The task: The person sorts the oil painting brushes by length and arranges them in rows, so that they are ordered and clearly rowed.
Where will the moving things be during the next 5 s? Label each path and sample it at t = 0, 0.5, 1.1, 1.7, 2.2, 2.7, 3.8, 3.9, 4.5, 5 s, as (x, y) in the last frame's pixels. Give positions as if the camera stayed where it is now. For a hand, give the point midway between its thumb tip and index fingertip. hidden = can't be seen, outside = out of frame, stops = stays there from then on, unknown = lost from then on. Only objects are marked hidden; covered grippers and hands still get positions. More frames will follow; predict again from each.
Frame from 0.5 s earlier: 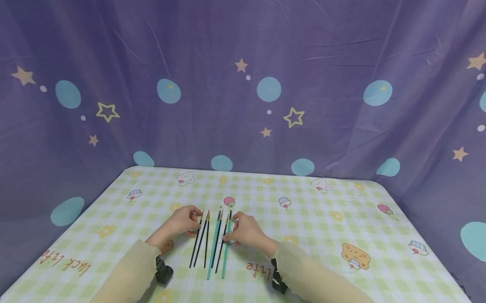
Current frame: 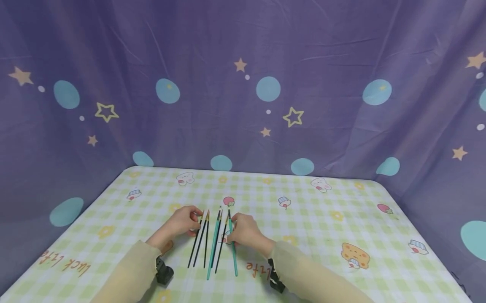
teal-handled paintbrush: (233, 242) (233, 241) (247, 231) (270, 215) (278, 207) (279, 203) (279, 201) stops
right hand: (224, 230) (226, 228) (240, 218) (262, 205) (272, 198) (275, 195) (273, 195) (273, 195) (273, 193) (257, 200)

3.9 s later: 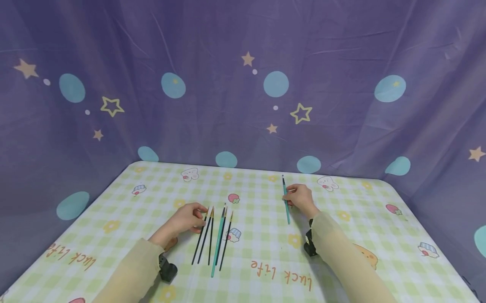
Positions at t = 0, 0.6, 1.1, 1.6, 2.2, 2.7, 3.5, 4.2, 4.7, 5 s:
black-handled paintbrush: (226, 242) (226, 242) (226, 242) (226, 242) (226, 242) (226, 242) (231, 241) (238, 238) (253, 239) (265, 243)
right hand: (279, 193) (278, 192) (263, 198) (239, 213) (223, 227) (221, 230) (223, 230) (230, 226) (245, 226) (257, 230)

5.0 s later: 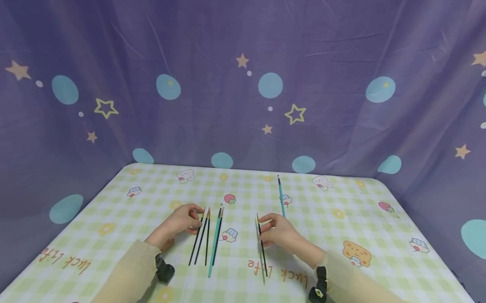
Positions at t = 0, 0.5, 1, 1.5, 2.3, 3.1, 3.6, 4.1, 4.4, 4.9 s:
black-handled paintbrush: (261, 242) (279, 252) (291, 259) (291, 261) (291, 262) (291, 266) (287, 242) stops
right hand: (253, 229) (271, 236) (282, 242) (282, 245) (281, 247) (281, 242) (260, 231) (231, 231) (222, 228) (215, 223)

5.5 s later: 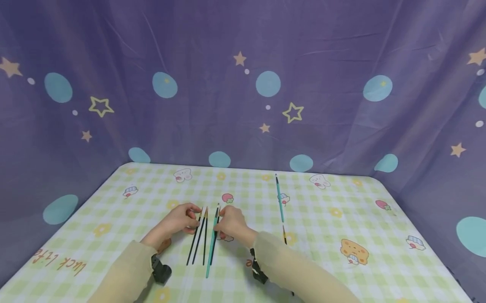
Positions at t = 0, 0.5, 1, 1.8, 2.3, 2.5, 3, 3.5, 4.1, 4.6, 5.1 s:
black-handled paintbrush: (215, 238) (217, 238) (220, 240) (236, 243) (259, 241) (269, 244) (289, 253) (296, 256) (296, 257) (296, 258) (297, 247)
right hand: (211, 222) (212, 224) (212, 226) (226, 227) (248, 224) (258, 225) (278, 232) (286, 238) (286, 241) (286, 241) (271, 225)

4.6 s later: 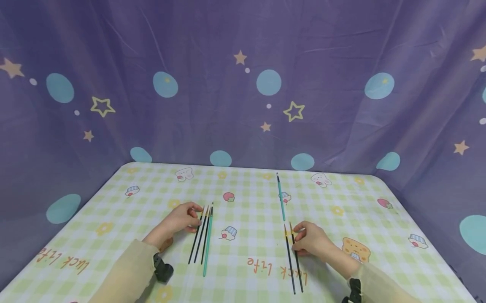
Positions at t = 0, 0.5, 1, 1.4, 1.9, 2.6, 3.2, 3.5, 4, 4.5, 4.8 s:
black-handled paintbrush: (296, 258) (296, 247) stops
green-handled paintbrush: (208, 241) (208, 241) (208, 241) (208, 241) (208, 241) (208, 241) (210, 240) (211, 240) (220, 236) (240, 220) (254, 209)
right hand: (287, 240) (272, 224) (241, 223) (223, 223) (206, 224) (203, 228) (205, 228) (203, 226) (212, 221) (232, 206) (247, 198)

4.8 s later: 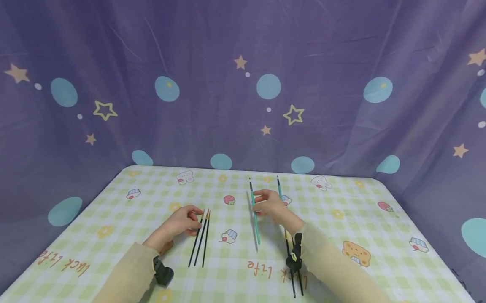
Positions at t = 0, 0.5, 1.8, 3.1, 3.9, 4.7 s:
green-handled paintbrush: (254, 211) (275, 203) (287, 200) stops
right hand: (247, 201) (269, 192) (281, 192) (282, 192) (255, 201) (218, 222)

